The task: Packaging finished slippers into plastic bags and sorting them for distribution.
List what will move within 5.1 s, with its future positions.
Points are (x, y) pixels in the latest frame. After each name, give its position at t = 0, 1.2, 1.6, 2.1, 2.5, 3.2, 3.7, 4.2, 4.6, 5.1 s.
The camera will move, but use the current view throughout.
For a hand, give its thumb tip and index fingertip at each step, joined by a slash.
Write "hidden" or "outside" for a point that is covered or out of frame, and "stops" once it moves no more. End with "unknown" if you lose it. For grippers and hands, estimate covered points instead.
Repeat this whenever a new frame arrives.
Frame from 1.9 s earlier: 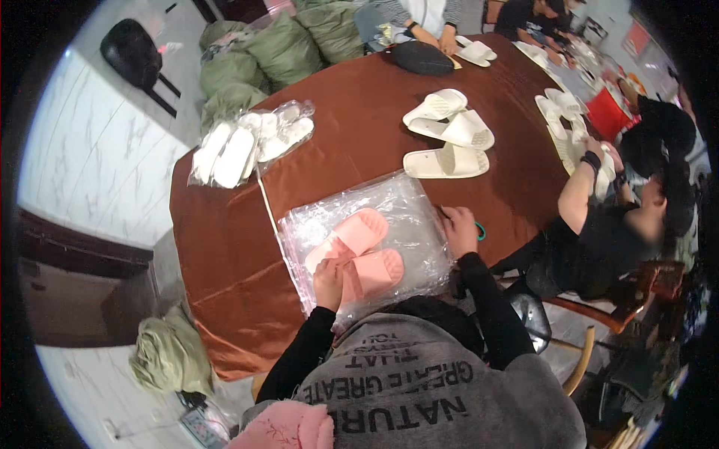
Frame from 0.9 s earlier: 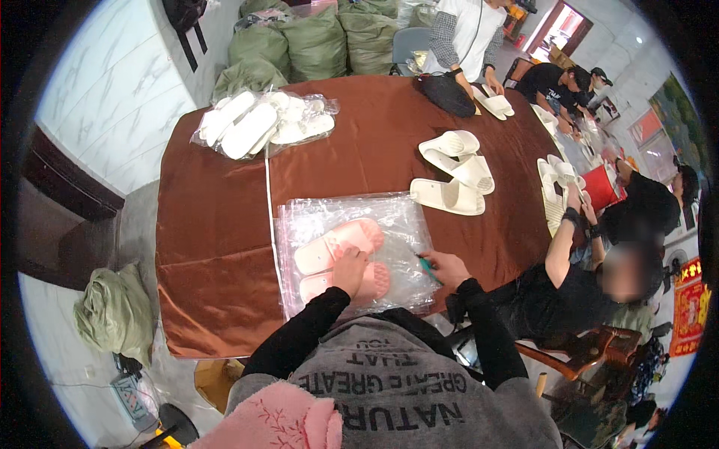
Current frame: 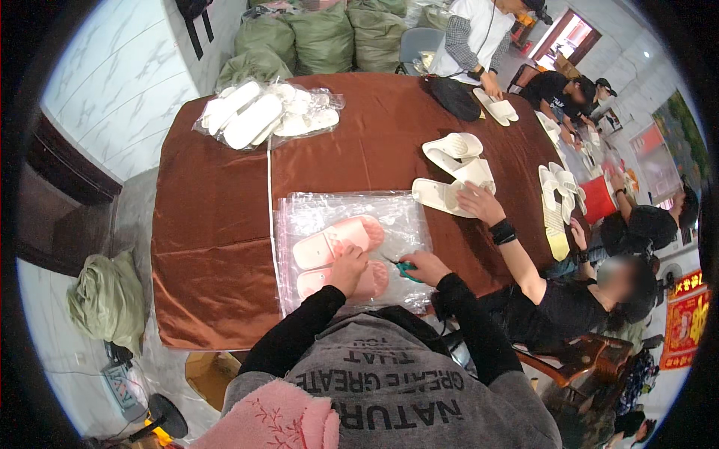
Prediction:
pink slipper: (338, 241) (337, 236) (350, 237) (334, 233) (316, 227) (348, 260) (406, 173) (467, 145) stops
pink slipper: (344, 282) (341, 277) (341, 277) (340, 278) (338, 282) (322, 298) (442, 200) (476, 166) stops
teal-handled scissors: (403, 267) (438, 257) stops
stack of clear plastic bags: (354, 251) (354, 251) (354, 251) (354, 251) (354, 251) (354, 251) (354, 251) (351, 255) (324, 249) (301, 255)
left hand: (366, 266)/(366, 259) (179, 390)/(178, 387) (192, 344)/(186, 336) (334, 284)/(332, 269) (339, 284)/(341, 279) (343, 280)/(346, 275) (305, 266)/(300, 238) (293, 257)/(267, 256) (274, 254)/(271, 251) (211, 182)/(205, 175)
right hand: (405, 272)/(403, 260) (370, 256)/(361, 248) (351, 266)/(352, 257) (337, 249)/(339, 241) (342, 239)/(328, 222) (386, 287)/(378, 287) (463, 216)/(454, 203) (401, 257)/(410, 234) (380, 254)/(387, 233) (353, 255)/(356, 234)

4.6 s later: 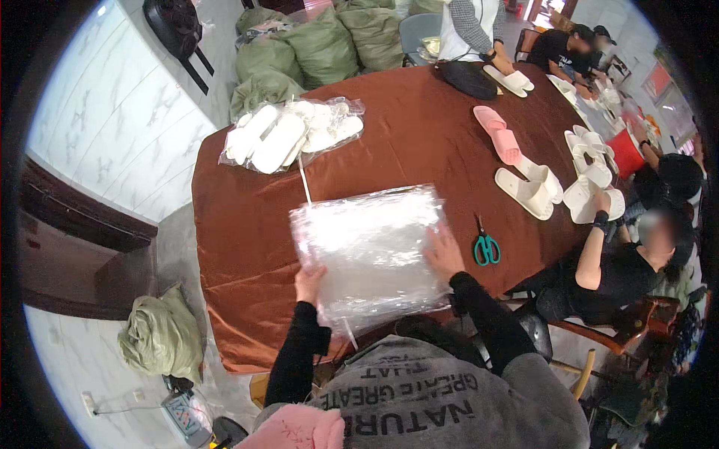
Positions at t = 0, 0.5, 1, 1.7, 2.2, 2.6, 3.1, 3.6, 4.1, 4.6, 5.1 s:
stack of clear plastic bags: (373, 256) (351, 266) stops
pair of white slippers: (280, 143) (280, 143) (276, 153) (195, 243) (278, 226) (359, 255) (357, 257) (370, 253) (374, 263) stops
left hand: (324, 270)/(321, 267) (248, 213)/(240, 207) (303, 161)/(279, 136) (162, 215)/(167, 217) (229, 293)/(230, 278) (289, 291)/(285, 286) (284, 280)/(285, 282) (279, 270)/(284, 271) (323, 301)/(320, 294) (341, 276)/(340, 272) (337, 269)/(334, 264)
right hand: (428, 252)/(431, 229) (403, 257)/(402, 236) (403, 265)/(403, 243) (404, 256)/(401, 236) (400, 255)/(399, 236) (406, 256)/(405, 242) (404, 252)/(412, 249) (421, 236)/(425, 235) (417, 245)/(420, 244) stops

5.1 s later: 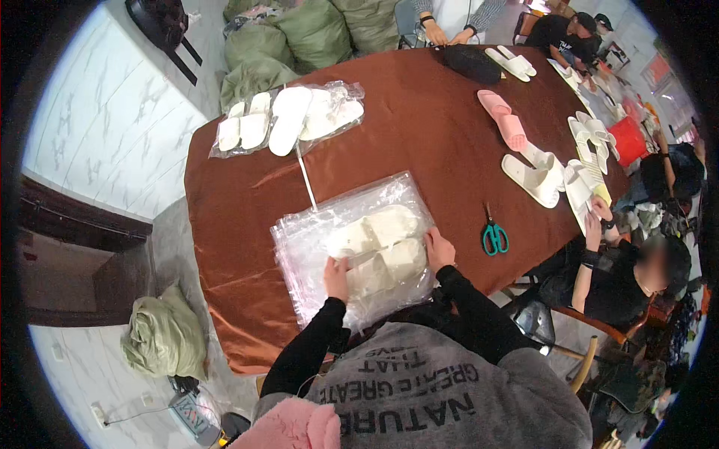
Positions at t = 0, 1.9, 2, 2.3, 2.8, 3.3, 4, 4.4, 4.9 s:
pair of white slippers: (379, 250) (348, 264) (351, 261) (501, 160) hidden hidden (517, 168) stops
pair of white slippers: (294, 118) (294, 118) (294, 118) (294, 118) (294, 118) (299, 118) (375, 261) (402, 260) (406, 256)
left hand: (344, 259)/(341, 254) (308, 292)/(303, 285) (309, 295)/(304, 286) (310, 297)/(304, 289) (315, 301)/(309, 294) (316, 301)/(310, 292) (311, 296)/(307, 290) (305, 300)/(302, 290) (351, 288)/(337, 271)
right hand: (426, 235)/(429, 233) (387, 272)/(370, 258) (398, 265)/(382, 250) (524, 164)/(518, 149) (358, 98)/(361, 89) (339, 70)/(336, 66) (373, 302)/(355, 300) (454, 242)/(451, 233) (451, 268)/(449, 270)

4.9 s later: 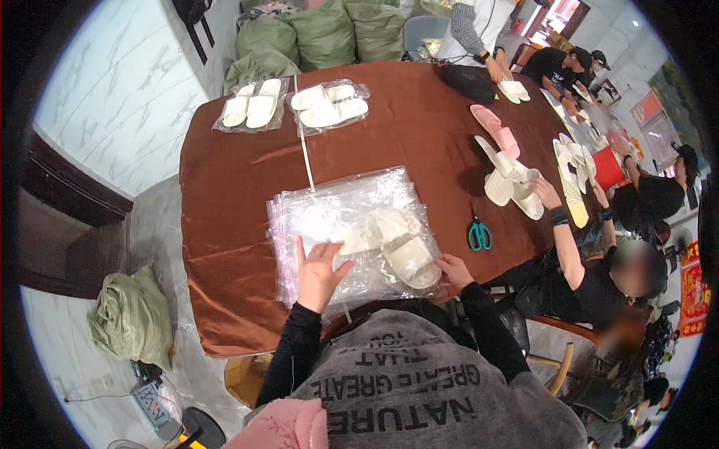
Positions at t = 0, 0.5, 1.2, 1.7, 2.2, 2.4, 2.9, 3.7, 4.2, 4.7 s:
pair of white slippers: (393, 245) (389, 242) (377, 236) (367, 242) (361, 243) (362, 242) (303, 254) (354, 71) (467, 137) (467, 137)
left hand: (345, 262)/(333, 242) (319, 270)/(317, 260) (342, 239)/(343, 244) (311, 241)/(320, 239) (332, 266)/(326, 249) (352, 265)/(335, 249) (266, 271)/(263, 268) (343, 79)/(338, 61) (339, 253)/(337, 228) (338, 251)/(331, 227)
right hand: (435, 260)/(433, 262) (433, 253)/(429, 247) (422, 233)/(421, 234) (416, 233)/(413, 233) (409, 235)/(409, 237) (411, 234)/(411, 235) (412, 232)/(413, 235) (402, 234)/(405, 233) (409, 240)/(411, 239) (386, 141)/(389, 143)

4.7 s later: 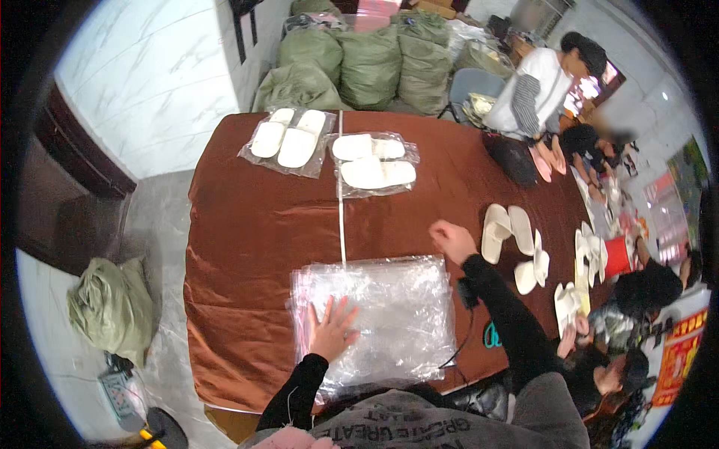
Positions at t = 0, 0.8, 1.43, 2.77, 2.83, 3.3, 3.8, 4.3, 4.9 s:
pair of white slippers: (374, 162) (419, 197) (417, 201) (328, 296) (323, 292) (293, 281) (453, 189) (462, 280) (462, 280)
left hand: (358, 332)/(355, 307) (365, 333)/(364, 307) (357, 335)/(354, 311) (334, 304)/(330, 288) (318, 303)/(316, 288) (266, 263)/(282, 260) (445, 215)/(453, 205) (402, 314)/(417, 289) (398, 308)/(403, 280)
right hand: (433, 233)/(435, 233) (465, 222)/(470, 221) (458, 192)/(461, 194) (435, 328)/(433, 320) (434, 327)/(433, 319) (423, 326)/(422, 321) (419, 321)/(418, 318) (433, 338)/(438, 331) (449, 352)/(448, 346)

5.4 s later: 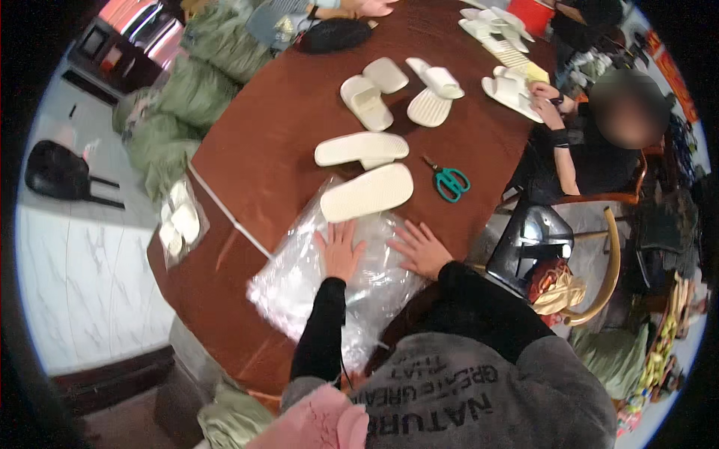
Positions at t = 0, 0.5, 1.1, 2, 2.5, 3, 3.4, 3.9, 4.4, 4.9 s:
pair of white slippers: (179, 219) (179, 219) (179, 219) (227, 228) (243, 261) (357, 272) (355, 275) stops
left hand: (361, 244)/(351, 220) (343, 297)/(317, 276) (253, 282)/(254, 279) (233, 228)/(220, 218) (217, 263)/(220, 262) (344, 281)/(332, 275) (334, 310)/(317, 308) (319, 322)/(316, 315) (336, 322)/(342, 321) (307, 347)/(319, 332)

